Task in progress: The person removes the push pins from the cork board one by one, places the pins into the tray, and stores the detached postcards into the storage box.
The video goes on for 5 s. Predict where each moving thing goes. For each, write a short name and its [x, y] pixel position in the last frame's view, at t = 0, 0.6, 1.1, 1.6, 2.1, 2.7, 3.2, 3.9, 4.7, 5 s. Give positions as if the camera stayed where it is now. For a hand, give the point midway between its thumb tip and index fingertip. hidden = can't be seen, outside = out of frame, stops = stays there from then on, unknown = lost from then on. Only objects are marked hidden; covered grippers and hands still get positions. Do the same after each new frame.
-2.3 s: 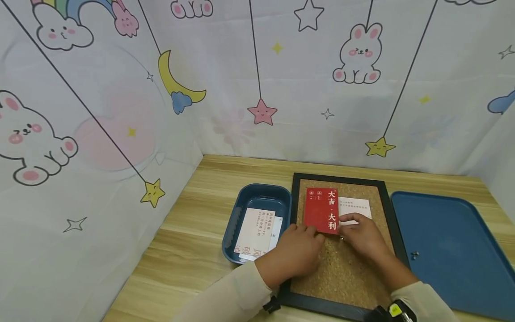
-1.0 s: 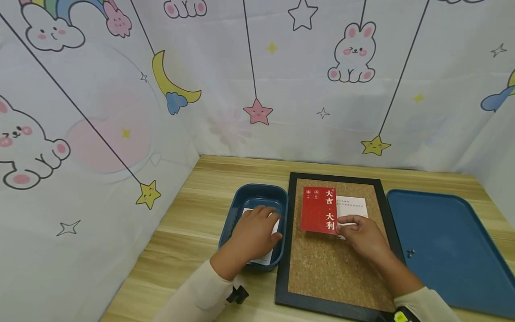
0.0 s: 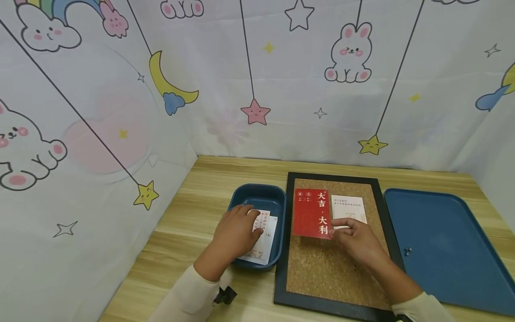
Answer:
red postcard with white characters: [311, 214] [308, 216] [304, 220] [301, 222] [298, 223] [293, 224] [288, 226] [280, 227] [272, 225] [270, 224]
left hand: [256, 220] [245, 218] [239, 218] [229, 216] [226, 218] stops
right hand: [326, 226] [322, 229] [319, 231] [316, 233] [313, 234] [308, 235] [303, 236] [295, 236] [288, 236] [285, 236]

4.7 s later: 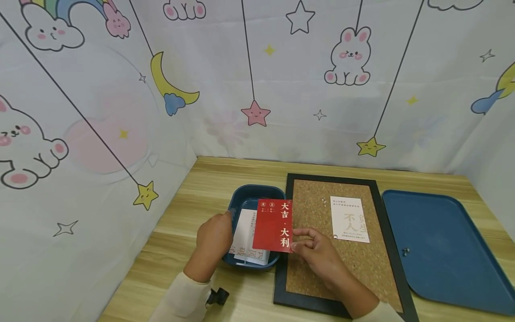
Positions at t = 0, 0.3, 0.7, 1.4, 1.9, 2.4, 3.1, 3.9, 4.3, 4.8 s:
red postcard with white characters: [274, 224] [271, 224] [268, 223] [248, 236] stops
left hand: [226, 220] [226, 221] [226, 221] [227, 221] [227, 222] [227, 222] [231, 215] [251, 219] [264, 221] [272, 225]
right hand: [287, 237] [285, 236] [284, 235] [280, 242] [282, 241] [287, 239] [299, 233] [309, 230] [314, 230] [322, 229]

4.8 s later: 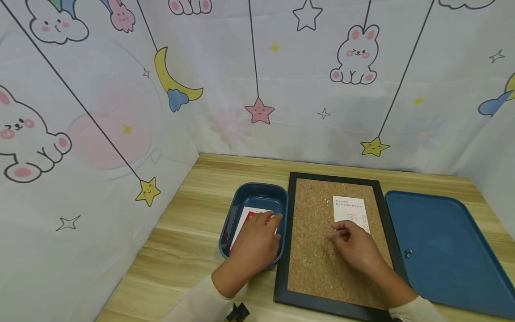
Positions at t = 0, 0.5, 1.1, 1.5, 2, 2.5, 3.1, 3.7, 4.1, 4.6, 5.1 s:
left hand: [274, 224] [283, 229] [286, 232] [291, 235] [298, 240] [308, 252] [310, 253] [312, 254] stops
right hand: [325, 229] [331, 232] [334, 235] [333, 234] [332, 238] stops

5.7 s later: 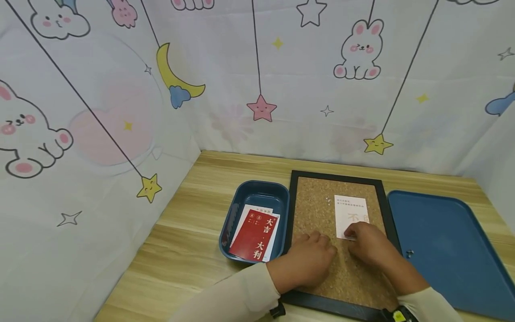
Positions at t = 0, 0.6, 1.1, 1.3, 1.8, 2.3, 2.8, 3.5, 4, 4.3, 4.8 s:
small silver push pin: [347, 236] [348, 238] [348, 237] [347, 237] [347, 240] [349, 235] [361, 235] [363, 239] [368, 239] [373, 239] [382, 236]
left hand: [322, 258] [335, 262] stops
right hand: [341, 239] [344, 241] [345, 241] [345, 242] [347, 243] [348, 240] [358, 240] [358, 244] [363, 243] [367, 242] [374, 240]

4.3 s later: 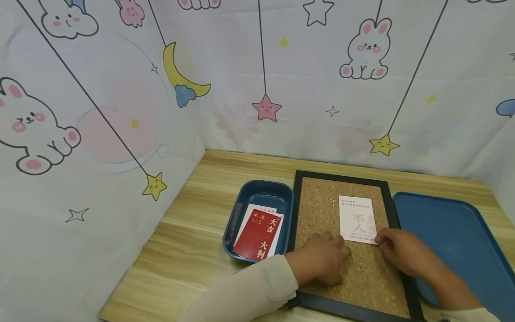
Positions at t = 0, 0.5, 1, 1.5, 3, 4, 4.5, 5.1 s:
small silver push pin: [377, 241] [388, 239] [395, 239] [405, 240] [414, 256] hidden hidden hidden
right hand: [372, 244] [379, 242] [389, 241] [398, 241] [403, 243] [377, 239] [372, 239] [371, 237]

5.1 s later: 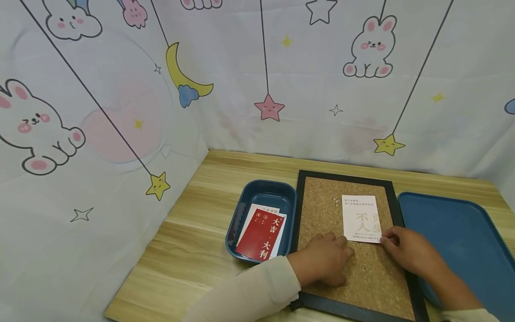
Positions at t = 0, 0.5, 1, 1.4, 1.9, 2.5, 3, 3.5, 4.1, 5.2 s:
white postcard with gold characters: [361, 219] [361, 216] [362, 218] [363, 219] [364, 215] [360, 213] [356, 214] [353, 214] [350, 215] [348, 216]
left hand: [343, 267] [343, 267] [343, 267] [344, 267] [341, 256] [330, 245] [318, 236] [305, 228] [284, 219] [254, 208]
right hand: [375, 238] [376, 233] [375, 231] [375, 230] [377, 228] [373, 227] [370, 228] [366, 228] [364, 228] [361, 230]

